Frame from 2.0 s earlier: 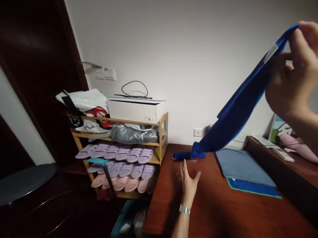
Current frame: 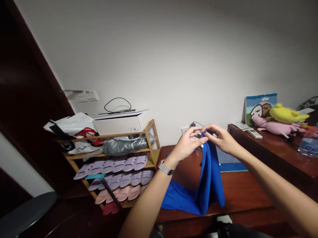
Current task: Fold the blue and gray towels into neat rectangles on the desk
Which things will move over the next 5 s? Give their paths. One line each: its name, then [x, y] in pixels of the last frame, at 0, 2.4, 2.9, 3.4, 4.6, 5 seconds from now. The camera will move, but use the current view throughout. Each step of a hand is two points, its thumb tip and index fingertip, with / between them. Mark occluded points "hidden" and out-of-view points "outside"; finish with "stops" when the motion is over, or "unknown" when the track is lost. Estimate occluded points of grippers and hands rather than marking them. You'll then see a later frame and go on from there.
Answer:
bright blue towel with white tag: [206, 182] [202, 168] [203, 160] [207, 182] [204, 186] [204, 186]
left hand: [209, 139]/[204, 131] [153, 144]/[152, 145] [151, 175]/[150, 176] [153, 209]/[156, 205] [165, 178]/[164, 170] [166, 172]/[166, 166]

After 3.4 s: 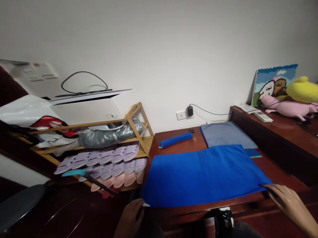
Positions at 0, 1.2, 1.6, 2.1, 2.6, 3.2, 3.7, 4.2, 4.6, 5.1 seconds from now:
left hand: [142, 208]/[147, 202] [158, 168]/[156, 160] [159, 163]/[158, 156] [171, 162]/[170, 155] [163, 161]/[163, 155] [158, 167]/[156, 160] [158, 191]/[160, 179] [156, 195]/[158, 183] [158, 177]/[157, 167] [169, 165]/[168, 158]
right hand: [269, 194]/[262, 188] [233, 157]/[232, 151] [233, 156]/[231, 149] [211, 161]/[209, 153] [226, 156]/[225, 149] [238, 156]/[238, 150] [196, 182]/[194, 170] [237, 173]/[237, 163] [219, 180]/[217, 168] [194, 163]/[194, 156]

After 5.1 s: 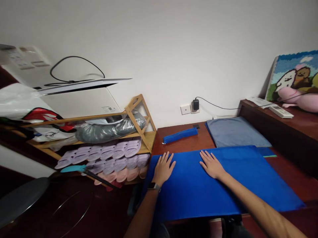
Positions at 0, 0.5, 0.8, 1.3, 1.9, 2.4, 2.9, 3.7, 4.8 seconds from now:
bright blue towel with white tag: [211, 182] [211, 182] [211, 182] [211, 182] [211, 179] [202, 183] [181, 192] [181, 193] [221, 213]
left hand: [173, 162]/[172, 154] [167, 163]/[165, 155] [165, 163]/[164, 155] [217, 172]/[217, 170] [302, 203]/[299, 199] [245, 189]/[245, 189] [149, 213]/[152, 216] [137, 223]/[140, 216] [121, 171]/[128, 166]
right hand: [200, 161]/[199, 153] [253, 155]/[254, 148] [251, 152]/[252, 146] [252, 152]/[250, 146] [256, 149]/[250, 146] [223, 133]/[220, 131] [152, 159]/[151, 160] [156, 156]/[154, 158] [278, 133]/[256, 128]

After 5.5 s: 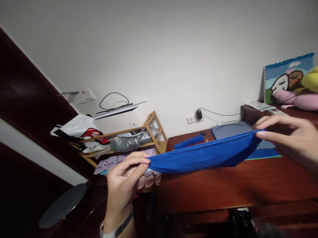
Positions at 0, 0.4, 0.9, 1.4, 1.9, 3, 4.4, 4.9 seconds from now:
bright blue towel with white tag: [205, 155] [203, 174] [198, 173] [205, 182] [204, 183] [203, 180] stops
left hand: [146, 162]/[146, 163] [156, 147]/[157, 148] [189, 158]/[191, 155] [196, 179]/[189, 172] [194, 171]/[191, 161] [188, 161]/[184, 155] [200, 161]/[198, 154] [184, 165]/[180, 159]
right hand: [255, 135]/[256, 131] [231, 133]/[233, 132] [204, 159]/[205, 153] [208, 171]/[202, 162] [212, 167]/[214, 157] [210, 159]/[211, 152] [212, 159]/[214, 151] [213, 159]/[214, 151]

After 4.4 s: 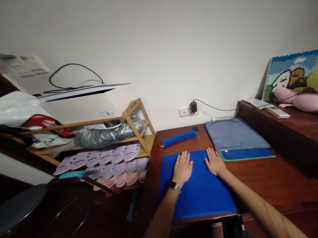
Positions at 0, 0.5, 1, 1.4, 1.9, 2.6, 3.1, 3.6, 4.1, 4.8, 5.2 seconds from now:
left hand: [191, 161]/[189, 153] [173, 165]/[169, 157] [171, 165]/[167, 157] [193, 163]/[190, 154] [170, 175]/[167, 165] [192, 176]/[188, 164] [170, 188]/[166, 176] [173, 187]/[169, 174] [186, 195]/[182, 179] [193, 193]/[190, 177] [183, 192]/[179, 178]
right hand: [205, 158]/[207, 149] [205, 159]/[207, 150] [206, 161]/[207, 152] [205, 160]/[207, 151] [205, 160]/[207, 151] [210, 176]/[212, 164] [211, 175]/[212, 165] [215, 184]/[215, 171] [215, 184]/[215, 171] [214, 189]/[215, 175] [215, 189]/[216, 175]

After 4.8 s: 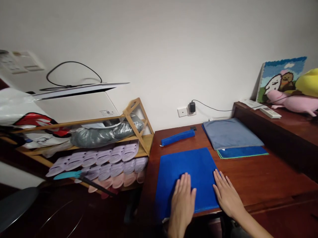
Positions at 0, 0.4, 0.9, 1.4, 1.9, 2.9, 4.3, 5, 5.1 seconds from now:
left hand: [193, 191]/[191, 175] [183, 190]/[180, 177] [170, 196]/[165, 182] [210, 169]/[206, 160] [168, 175]/[164, 166] [181, 164]/[179, 156] [161, 165]/[159, 158] [170, 228]/[170, 209] [166, 231]/[169, 213]
right hand: [213, 186]/[214, 173] [214, 187]/[214, 173] [209, 173]/[209, 162] [209, 172]/[209, 163] [209, 173]/[209, 163] [204, 161]/[205, 153] [202, 157]/[203, 149] [225, 213]/[218, 201] [226, 215]/[219, 203]

